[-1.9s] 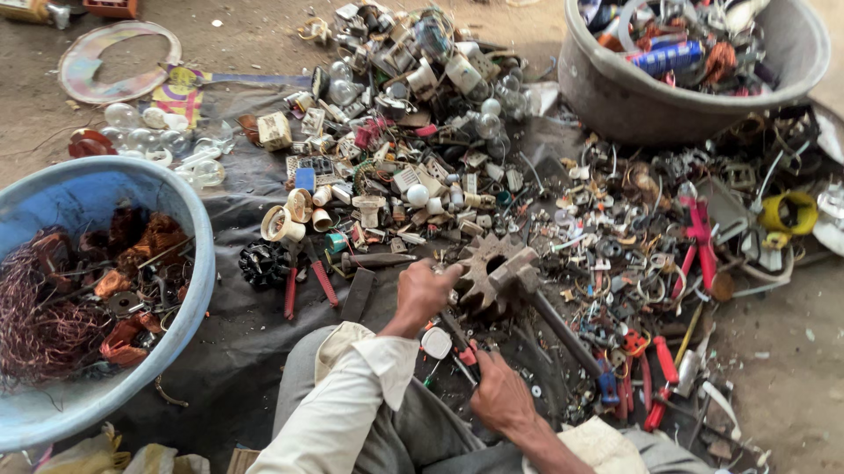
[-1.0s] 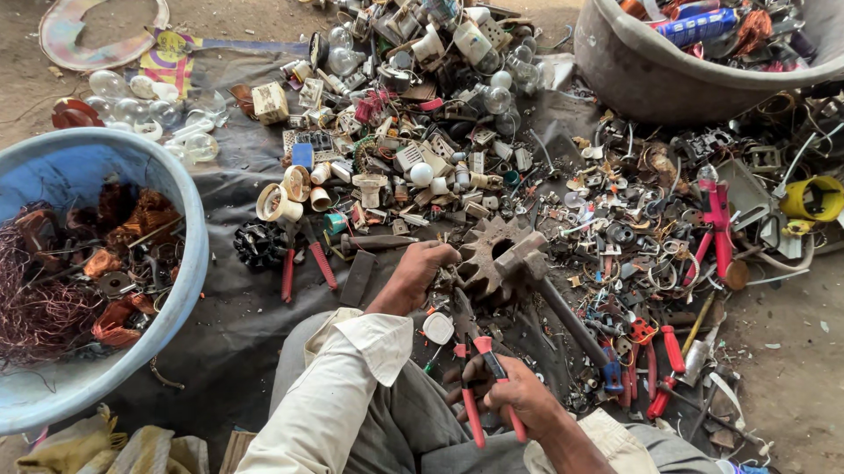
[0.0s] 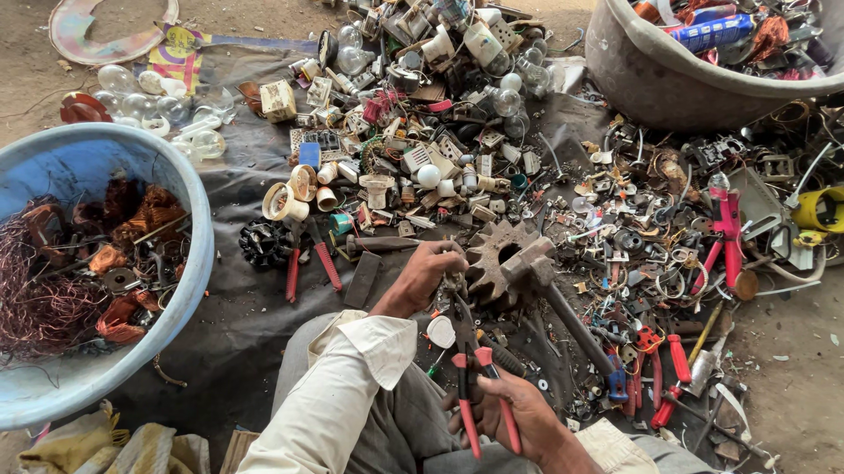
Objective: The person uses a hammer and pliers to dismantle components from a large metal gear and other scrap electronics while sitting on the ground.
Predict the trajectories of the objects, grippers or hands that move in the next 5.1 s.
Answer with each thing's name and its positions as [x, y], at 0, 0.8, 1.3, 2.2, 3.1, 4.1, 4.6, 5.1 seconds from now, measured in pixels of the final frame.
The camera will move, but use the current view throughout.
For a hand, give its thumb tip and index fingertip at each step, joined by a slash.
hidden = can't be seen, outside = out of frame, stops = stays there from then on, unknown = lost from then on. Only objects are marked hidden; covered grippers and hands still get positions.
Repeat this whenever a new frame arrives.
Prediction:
red and black handled pliers: [473, 365] [482, 350] [480, 377] [471, 368] [473, 368] [470, 368] [481, 350] [448, 356]
left hand: [461, 261]/[464, 267] [457, 265]/[448, 266] [477, 278]/[492, 264] [454, 250]/[449, 262] [472, 256]/[465, 273] [463, 266]/[470, 280] [431, 239]/[445, 260] [455, 252]/[452, 258]
right hand: [485, 375]/[459, 362] [483, 351]/[486, 340] [466, 407]/[463, 401] [474, 394]/[457, 369] [477, 396]/[458, 375] [468, 389]/[468, 368] [470, 381]/[468, 350] [469, 363]/[487, 327]

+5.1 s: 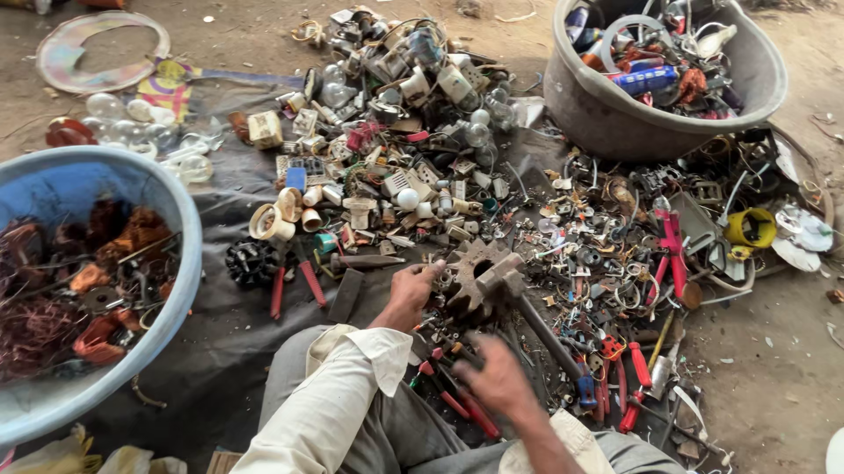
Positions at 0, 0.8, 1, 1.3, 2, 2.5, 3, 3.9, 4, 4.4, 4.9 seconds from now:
red and black handled pliers: [444, 367] [444, 367] [444, 367] [436, 365] [522, 365] [508, 402] [459, 391] [472, 372] [471, 371] [474, 366] [469, 375]
metal hammer: [530, 313] [513, 306] [519, 314] stops
small metal motor part: [439, 280] [449, 273] [449, 272] [437, 275] [417, 279] [452, 297] [433, 285] [437, 281] [441, 280] [446, 278] [450, 286]
left hand: [441, 264]/[437, 270] [446, 256]/[450, 274] [448, 256]/[451, 270] [445, 248]/[449, 259] [406, 249]/[416, 250] [439, 244]/[465, 255] [427, 251]/[437, 260] [436, 252]/[439, 253] [440, 253]/[443, 254] [444, 251]/[449, 254] [450, 263]/[455, 264]
right hand: [458, 366]/[472, 333] [502, 304]/[519, 296] [461, 355]/[473, 332] [446, 392]/[461, 365] [521, 419]/[517, 401] [505, 469]/[487, 426] [473, 449]/[445, 403] [497, 427]/[469, 403] [495, 425]/[466, 398] [496, 418]/[471, 394] [491, 401]/[461, 387]

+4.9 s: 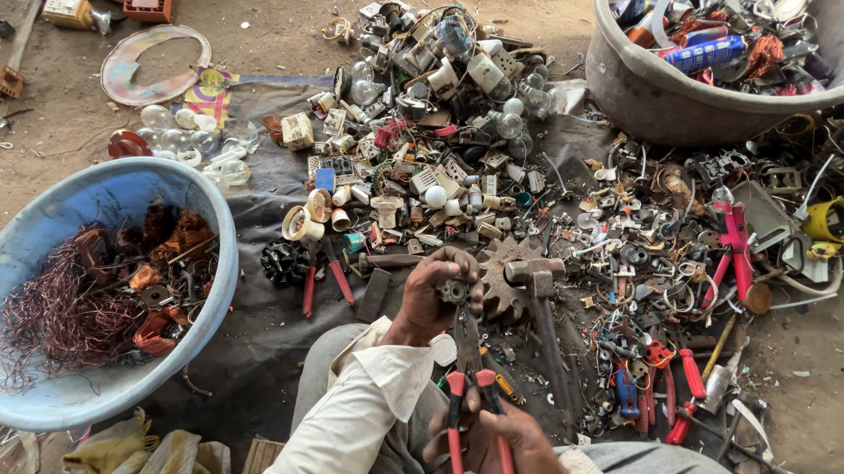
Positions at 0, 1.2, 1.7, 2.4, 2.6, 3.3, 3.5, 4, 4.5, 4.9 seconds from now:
red and black handled pliers: [472, 384] [481, 361] [471, 376] [475, 371] [479, 378] [484, 347] [485, 370] [476, 358] [485, 367] [482, 352]
left hand: [453, 266]/[460, 267] [447, 268]/[440, 261] [453, 268]/[456, 270] [460, 270]/[464, 268] [463, 272]/[468, 271] [452, 266]/[447, 271] [466, 281]/[472, 270] [443, 269]/[444, 266] [471, 272]/[477, 269] [464, 259]/[470, 256]
right hand: [491, 414]/[464, 396] [484, 384]/[485, 359] [478, 409]/[455, 379] [487, 404]/[458, 379] [488, 417]/[459, 404] [489, 386]/[501, 326] [489, 417]/[474, 374] [489, 382]/[488, 339] [486, 417]/[472, 381] [487, 394]/[480, 348]

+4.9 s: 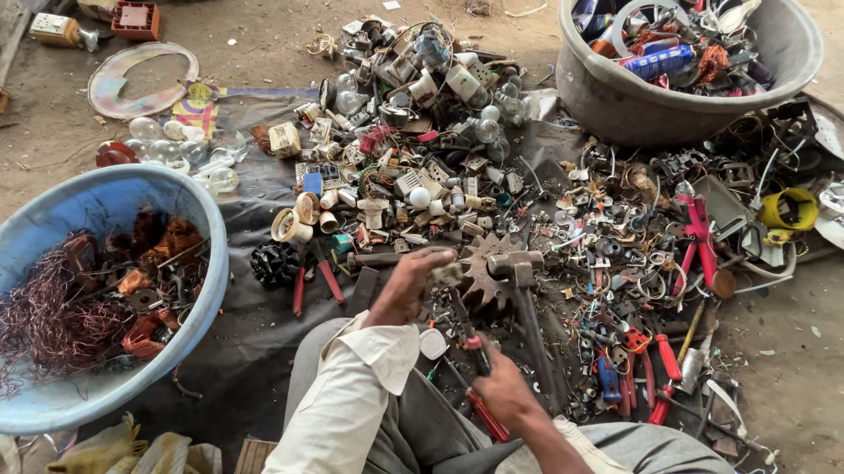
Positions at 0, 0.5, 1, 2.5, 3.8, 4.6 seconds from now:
red and black handled pliers: [472, 342] [463, 343] [470, 333] [468, 333] [478, 325] [456, 365]
left hand: [451, 254]/[456, 252] [447, 256]/[445, 256] [447, 246]/[443, 247] [442, 240]/[444, 239] [445, 250]/[451, 248] [434, 237]/[439, 246]
right hand: [478, 383]/[470, 341] [475, 371]/[466, 333] [475, 366]/[479, 318] [470, 376]/[456, 336] [478, 358]/[490, 312] [458, 374]/[463, 356]

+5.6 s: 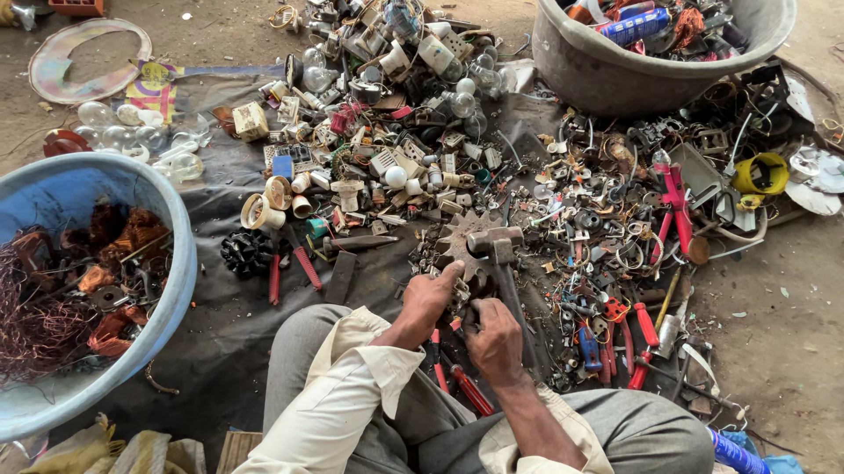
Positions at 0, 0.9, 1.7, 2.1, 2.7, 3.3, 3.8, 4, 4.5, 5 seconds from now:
small metal motor part: [458, 288] [471, 290] [460, 296] [462, 295] [461, 295] [470, 291] [486, 280] [479, 276] [443, 254] [454, 247]
left hand: [459, 264]/[446, 294] [473, 269]/[463, 278] [467, 275]/[448, 291] [469, 275]/[450, 290] [468, 274]/[450, 289] [470, 272]/[476, 273] [470, 289]/[482, 263] [471, 285]/[467, 255] [439, 250]/[435, 239] [461, 266]/[443, 235]
right hand: [467, 311]/[474, 305] [482, 304]/[475, 301] [477, 302]/[468, 307] [477, 307]/[479, 305] [478, 300]/[482, 306] [466, 312]/[475, 292] [491, 300]/[493, 284] [484, 301]/[487, 284] [486, 298]/[487, 307] [496, 294]/[494, 304]

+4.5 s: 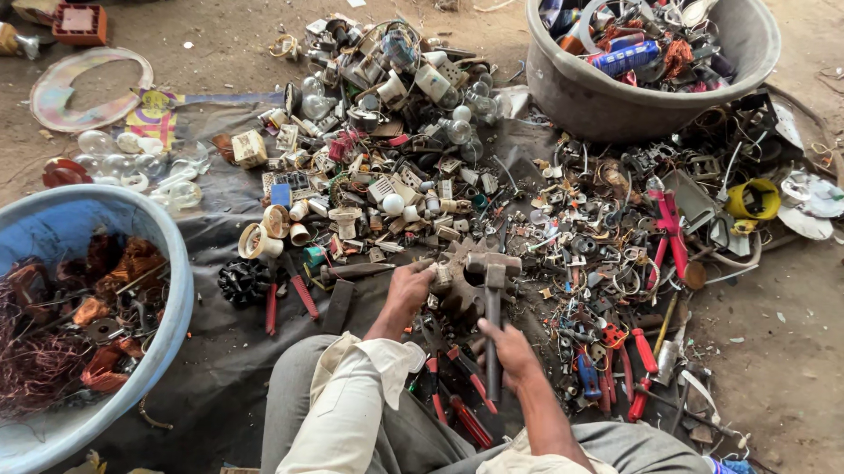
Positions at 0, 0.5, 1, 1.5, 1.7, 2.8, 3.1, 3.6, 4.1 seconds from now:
metal hammer: [493, 309] [503, 302] [488, 299] [492, 304] [521, 293] [565, 283] [486, 300] [525, 303] [664, 330]
left hand: [434, 273]/[430, 261] [457, 290]/[439, 258] [455, 291]/[442, 264] [454, 290]/[442, 266] [452, 290]/[441, 264] [447, 291]/[437, 271] stops
right hand: [482, 322]/[483, 330] [493, 319]/[491, 329] [482, 304]/[483, 322] [490, 310]/[490, 323] [515, 303]/[506, 314] [542, 314]/[528, 315] [489, 308]/[494, 317] [487, 320]/[507, 313] [492, 314]/[506, 303]

